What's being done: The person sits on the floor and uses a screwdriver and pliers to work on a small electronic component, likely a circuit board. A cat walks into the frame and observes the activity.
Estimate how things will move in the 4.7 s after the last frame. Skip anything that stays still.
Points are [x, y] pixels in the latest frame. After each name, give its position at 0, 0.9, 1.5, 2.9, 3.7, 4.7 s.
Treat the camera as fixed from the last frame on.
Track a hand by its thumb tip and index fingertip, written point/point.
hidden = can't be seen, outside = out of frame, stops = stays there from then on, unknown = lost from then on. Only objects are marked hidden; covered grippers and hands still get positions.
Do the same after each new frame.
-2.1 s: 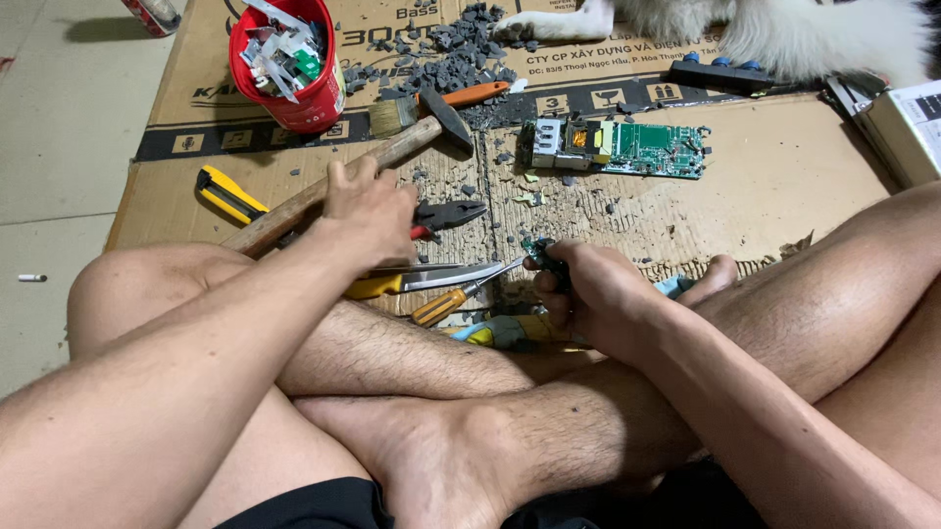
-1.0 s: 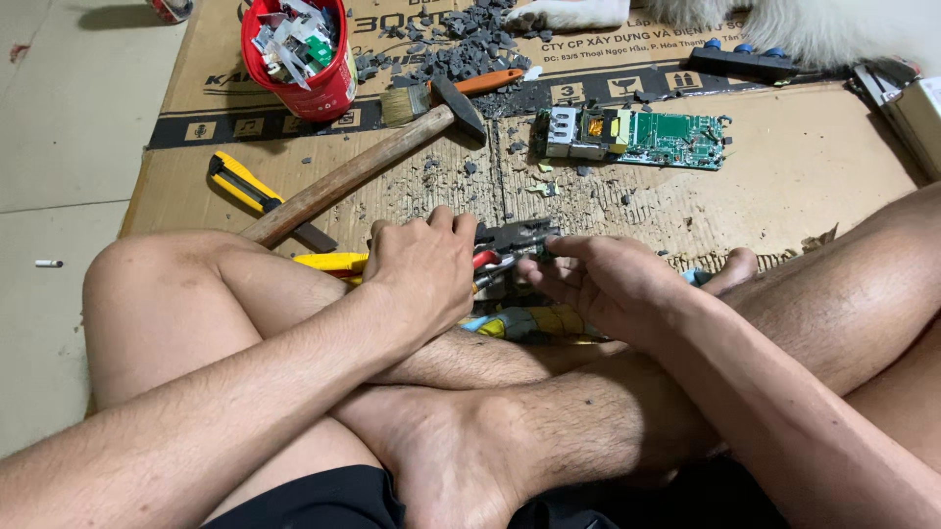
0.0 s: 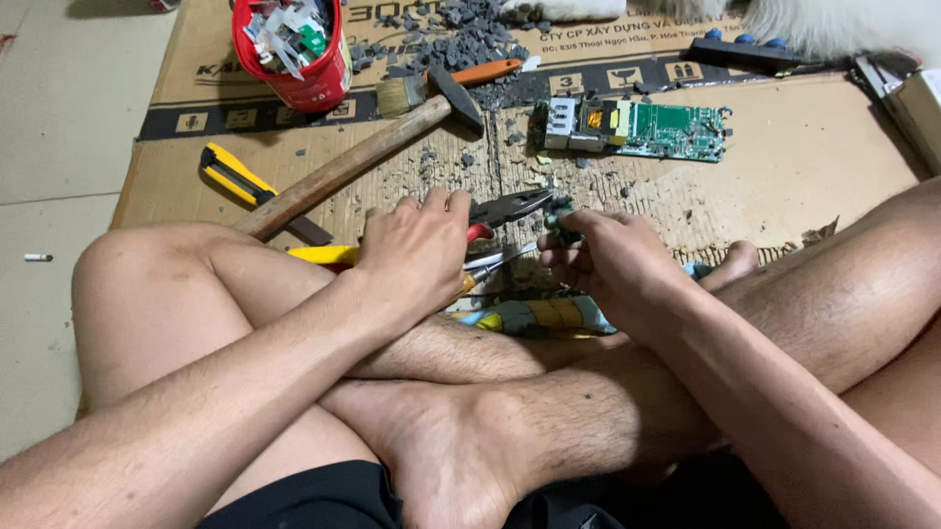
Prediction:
red and black pliers: [476, 222] [471, 239] [474, 247] [457, 242] [431, 199] [382, 216]
left hand: [441, 257]/[456, 217] [440, 270]/[445, 220] [439, 273]/[451, 233] [423, 255]/[441, 243] [441, 215]/[428, 180] [271, 1]/[295, 23]
right hand: [565, 213]/[550, 225] [541, 227]/[549, 239] [537, 250]/[558, 236] [561, 200]/[575, 198] [548, 229]/[544, 244] [555, 223]/[580, 220]

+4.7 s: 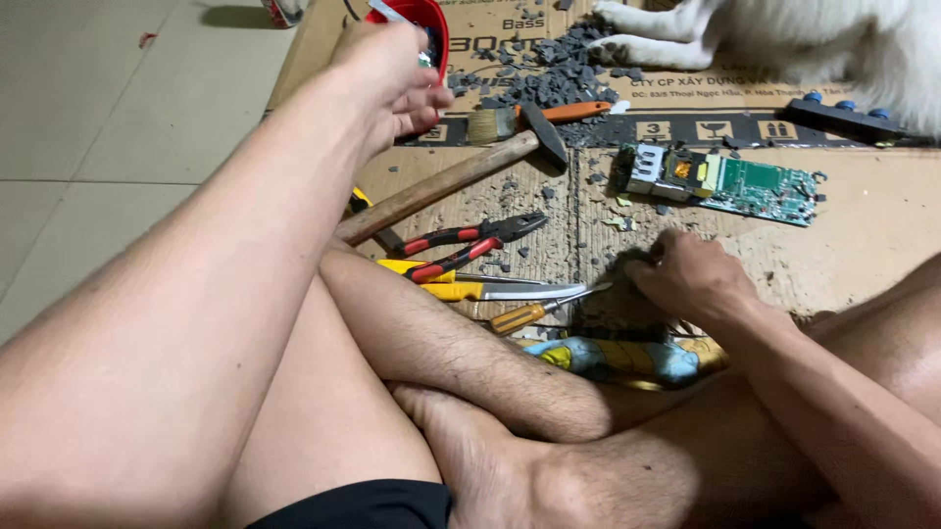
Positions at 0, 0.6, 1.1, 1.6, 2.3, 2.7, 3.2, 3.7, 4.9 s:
red and black pliers: [473, 241] [488, 235] [468, 207] stops
small green circuit board piece: hidden [612, 247] [607, 262] [596, 263] [608, 258] [609, 270] [606, 278] [611, 272] [625, 273]
yellow and red screwdriver: [445, 275] [445, 275] [510, 276] [581, 242] [478, 244] stops
small orange-handled screwdriver: [543, 309] [543, 309] [543, 309] [543, 309] [543, 309] [558, 276] hidden hidden hidden
left hand: [416, 45]/[428, 63] [463, 266]/[475, 235] [482, 275]/[485, 277] [545, 260]/[565, 250] [532, 281]/[543, 276] [542, 292]/[538, 277] [559, 329]/[588, 293] [591, 311]/[596, 294] [603, 292]/[601, 280]
right hand: [632, 267]/[656, 266] [594, 272]/[612, 270] [609, 267]/[612, 272] [598, 271]/[607, 286] [612, 267]/[620, 275] [624, 273]/[628, 276] [624, 274]/[626, 283] [606, 288]/[618, 288] [607, 293]/[617, 287]

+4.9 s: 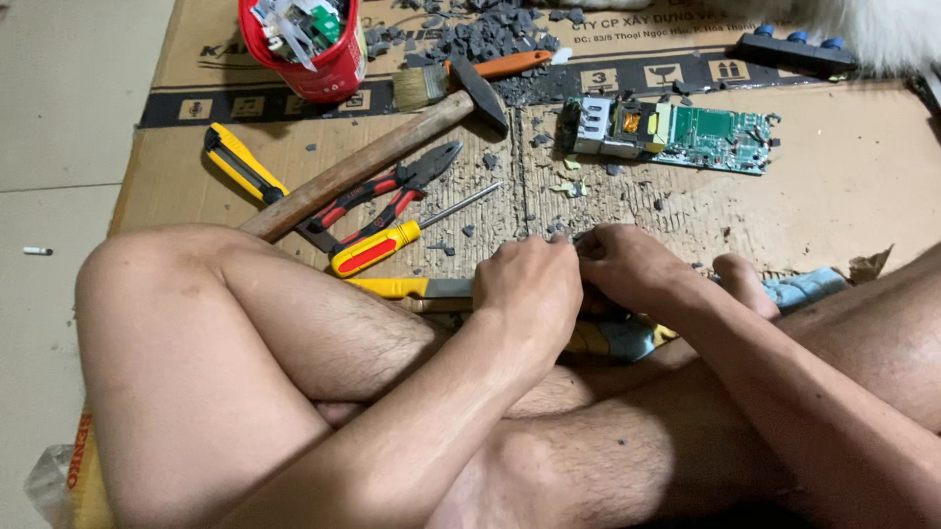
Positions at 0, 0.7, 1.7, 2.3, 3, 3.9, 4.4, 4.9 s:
small green circuit board piece: [578, 244] [569, 245] [569, 257] [563, 255] hidden [551, 256] [560, 239] [558, 239]
left hand: [552, 273]/[551, 258] [541, 284]/[544, 263] [540, 286]/[549, 271] [536, 298]/[541, 277] [560, 288]/[558, 289] [498, 272]/[513, 266] [502, 287]/[513, 277] [503, 292]/[520, 270]
right hand: [561, 268]/[571, 259] [560, 264]/[570, 250] [572, 262]/[568, 267] [561, 259]/[554, 260] [553, 256]/[551, 261] [563, 272]/[555, 264] [587, 245]/[599, 210] [558, 254]/[568, 218]

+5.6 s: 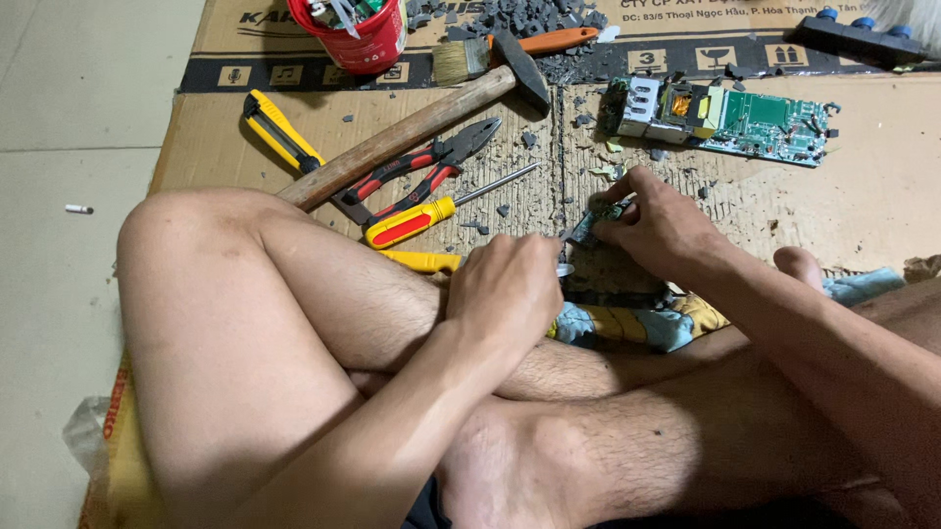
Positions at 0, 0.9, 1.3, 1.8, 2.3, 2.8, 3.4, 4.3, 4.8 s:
small orange-handled screwdriver: [560, 241] [558, 248] [560, 245] [559, 245] [559, 250] [569, 248] [574, 248] stops
left hand: [535, 271]/[555, 256] [542, 268]/[558, 255] [536, 282]/[558, 259] [544, 261]/[558, 251] [544, 265]/[561, 255] [552, 272]/[564, 260] [573, 251]/[572, 249] [567, 271]/[575, 266] [565, 261]/[570, 254]

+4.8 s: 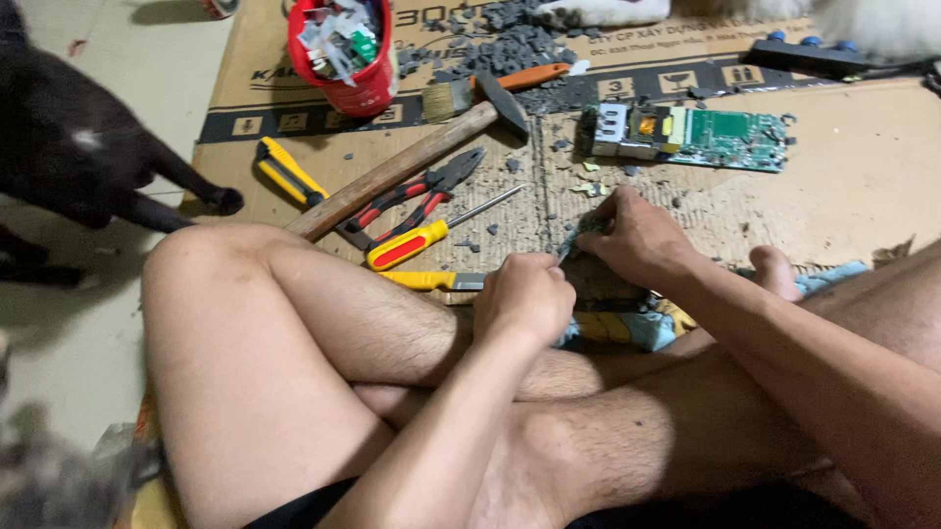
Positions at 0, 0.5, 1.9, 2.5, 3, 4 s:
left hand: [548, 269]/[556, 264] [540, 273]/[544, 266] [551, 285]/[566, 263] [558, 287]/[570, 274] [557, 280]/[568, 262] [565, 297]/[572, 270]
right hand: [579, 241]/[603, 219] [582, 240]/[596, 213] [594, 232]/[597, 204] stops

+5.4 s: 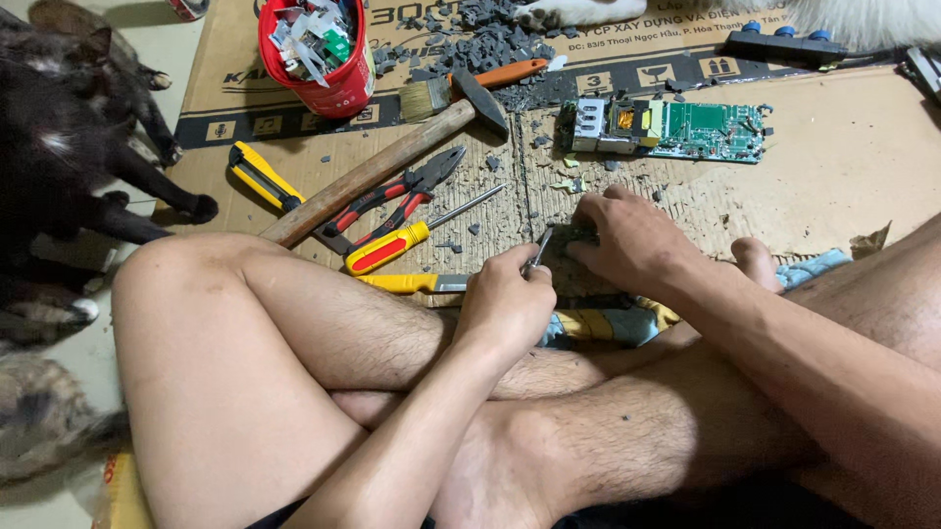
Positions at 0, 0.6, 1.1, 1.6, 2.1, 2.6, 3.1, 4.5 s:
small green circuit board piece: [582, 231] [566, 241] [562, 241] [566, 242] [566, 241] [563, 239] [568, 238] [549, 237]
left hand: [538, 270]/[539, 254] [536, 277]/[544, 257] [531, 271]/[537, 260] [540, 269]/[548, 258] [544, 284]/[545, 269] [547, 281]/[549, 277] [540, 274]/[540, 280] [514, 272]/[529, 271]
right hand: [573, 248]/[581, 223] [586, 230]/[582, 253] [582, 229]/[579, 246] [575, 230]/[576, 236] [586, 225]/[578, 239] [576, 229]/[573, 238] [584, 227]/[578, 241] [554, 237]/[553, 247]

